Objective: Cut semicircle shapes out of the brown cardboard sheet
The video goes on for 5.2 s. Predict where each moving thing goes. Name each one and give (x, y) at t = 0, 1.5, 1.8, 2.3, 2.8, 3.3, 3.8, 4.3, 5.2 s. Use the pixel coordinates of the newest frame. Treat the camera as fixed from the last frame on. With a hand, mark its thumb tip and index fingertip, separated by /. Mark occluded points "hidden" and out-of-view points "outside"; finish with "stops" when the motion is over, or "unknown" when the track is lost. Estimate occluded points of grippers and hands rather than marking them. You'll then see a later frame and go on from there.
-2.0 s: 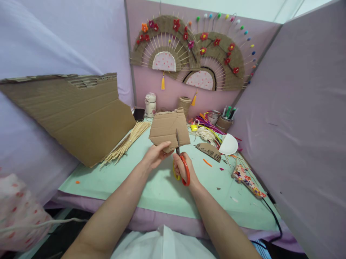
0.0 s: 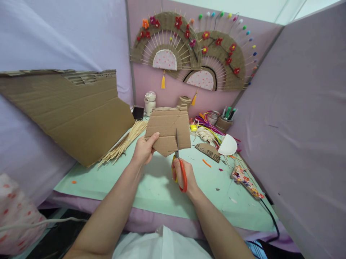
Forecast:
red and yellow scissors: (179, 164) (179, 168) (181, 169) (181, 168) (185, 168) (182, 170) (184, 173) (184, 170) (198, 154)
small brown cardboard piece: (165, 131) (165, 136) (165, 137) (167, 141) (168, 140) (163, 145) (165, 149) (167, 144) (155, 153)
left hand: (160, 133)/(158, 130) (163, 133)/(162, 129) (163, 133)/(162, 129) (166, 137)/(165, 135) (166, 138)/(166, 135) (164, 131)/(165, 128) (165, 135)/(164, 134) (163, 133)/(164, 132) (156, 139)/(158, 137)
right hand: (174, 158)/(173, 169) (174, 158)/(174, 172) (174, 159)/(178, 173) (177, 156)/(174, 173) (178, 156)/(182, 172) (174, 159)/(176, 175) (175, 160)/(178, 180) (177, 156)/(180, 175) (190, 146)/(187, 155)

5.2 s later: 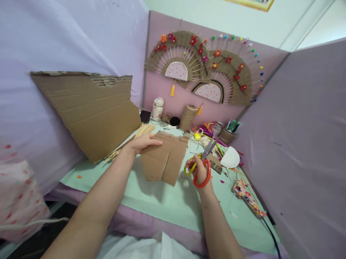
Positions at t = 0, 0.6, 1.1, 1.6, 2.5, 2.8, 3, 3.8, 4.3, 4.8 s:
red and yellow scissors: (202, 162) (194, 159) (212, 160) (197, 159) (181, 167) stops
small brown cardboard piece: (161, 156) (165, 159) (198, 136) (181, 123) (174, 114) (179, 117) (183, 120) (190, 127) stops
left hand: (163, 143)/(165, 142) (162, 136)/(164, 136) (191, 151)/(190, 152) (174, 136)/(172, 135) (166, 129)/(165, 128) (170, 131)/(168, 131) (173, 134)/(172, 133) (178, 140)/(178, 139) stops
right hand: (195, 154)/(191, 162) (181, 160)/(186, 161) (198, 151)/(199, 152) (189, 154)/(188, 158) (172, 165)/(177, 170) (172, 164)/(178, 170) (173, 164)/(176, 169) (176, 162)/(178, 168) (176, 163)/(179, 170) (176, 162)/(176, 168)

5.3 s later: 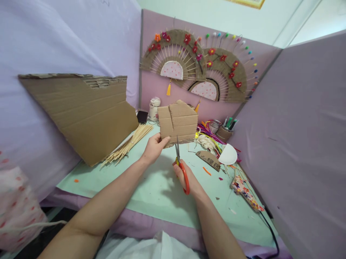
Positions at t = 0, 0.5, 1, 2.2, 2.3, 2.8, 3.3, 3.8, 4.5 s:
small brown cardboard piece: (182, 122) (185, 126) (187, 127) (189, 127) (187, 128) (191, 133) (188, 131) (172, 142) (172, 143)
narrow brown cardboard strip: hidden hidden hidden (170, 130) (167, 132) (172, 136) (172, 137) (163, 130) (171, 131)
left hand: (172, 136)/(171, 136) (174, 139)/(173, 139) (176, 140)/(173, 141) (175, 140)/(176, 141) (174, 138)/(174, 139) (180, 145)/(178, 147) (179, 143)/(179, 144) (164, 133)/(165, 134) (170, 141)/(169, 138)
right hand: (173, 164)/(174, 168) (174, 163)/(175, 167) (175, 162)/(174, 167) (177, 162)/(180, 174) (176, 162)/(179, 175) (177, 161)/(179, 171) (178, 160)/(181, 172) (184, 157)/(178, 170) (188, 154)/(174, 174)

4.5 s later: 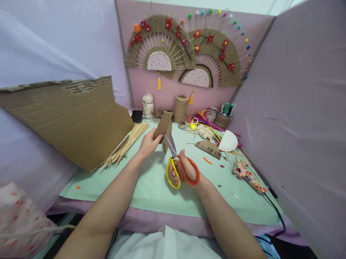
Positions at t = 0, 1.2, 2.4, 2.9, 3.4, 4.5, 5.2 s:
red and yellow scissors: (177, 160) (180, 158) (211, 148) (207, 147) (203, 135) (199, 140) (200, 140)
small brown cardboard piece: (167, 138) (179, 134) (192, 141) (192, 139) (168, 124) (170, 127) (172, 131)
narrow brown cardboard strip: (163, 126) (169, 133) hidden (160, 139) stops
left hand: (164, 137)/(163, 133) (170, 138)/(170, 135) (175, 139)/(170, 129) (188, 133)/(185, 132) (155, 127)/(151, 126) (159, 131)/(163, 130) (156, 129)/(159, 128)
right hand: (183, 147)/(171, 169) (176, 151)/(174, 166) (216, 139)/(202, 150) (211, 139)/(199, 150) (186, 133)/(194, 135) (186, 137)/(192, 140) (187, 136)/(193, 139)

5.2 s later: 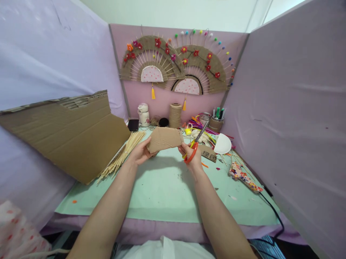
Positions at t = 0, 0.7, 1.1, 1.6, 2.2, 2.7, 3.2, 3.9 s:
red and yellow scissors: (194, 145) (187, 147) (190, 146) (179, 153) (173, 162) (174, 163) (174, 165) (174, 166)
small brown cardboard piece: (165, 139) (159, 141) (162, 160) (160, 159) (153, 155) (154, 157) (148, 159) (148, 160)
left hand: (152, 137)/(155, 136) (149, 137)/(149, 136) (156, 151)/(160, 150) (153, 145)/(156, 141) (148, 143)/(153, 137) (151, 143)/(155, 139) stops
right hand: (181, 142)/(188, 145) (173, 147)/(182, 148) (178, 146)/(184, 147) (170, 150)/(174, 155) (165, 166)/(171, 163) (165, 161)/(173, 167) (165, 157)/(171, 171) (163, 157)/(171, 171)

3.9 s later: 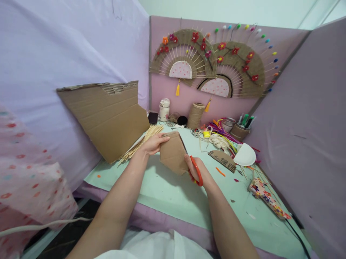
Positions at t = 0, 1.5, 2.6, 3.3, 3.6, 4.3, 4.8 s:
red and yellow scissors: (192, 165) (191, 162) (214, 152) (209, 151) (195, 155) (189, 159) (189, 159)
small brown cardboard piece: (174, 153) (175, 159) (191, 132) (181, 136) (166, 129) stops
left hand: (172, 138)/(176, 136) (174, 142)/(177, 141) (183, 140)/(183, 140) (187, 144)/(188, 142) (177, 135)/(175, 133) (179, 136)/(178, 133) (181, 137)/(179, 135)
right hand: (183, 154)/(188, 169) (184, 152)/(186, 168) (204, 143)/(208, 149) (196, 145)/(201, 149) (189, 148)/(187, 157) (182, 152)/(183, 161) (183, 152)/(183, 160)

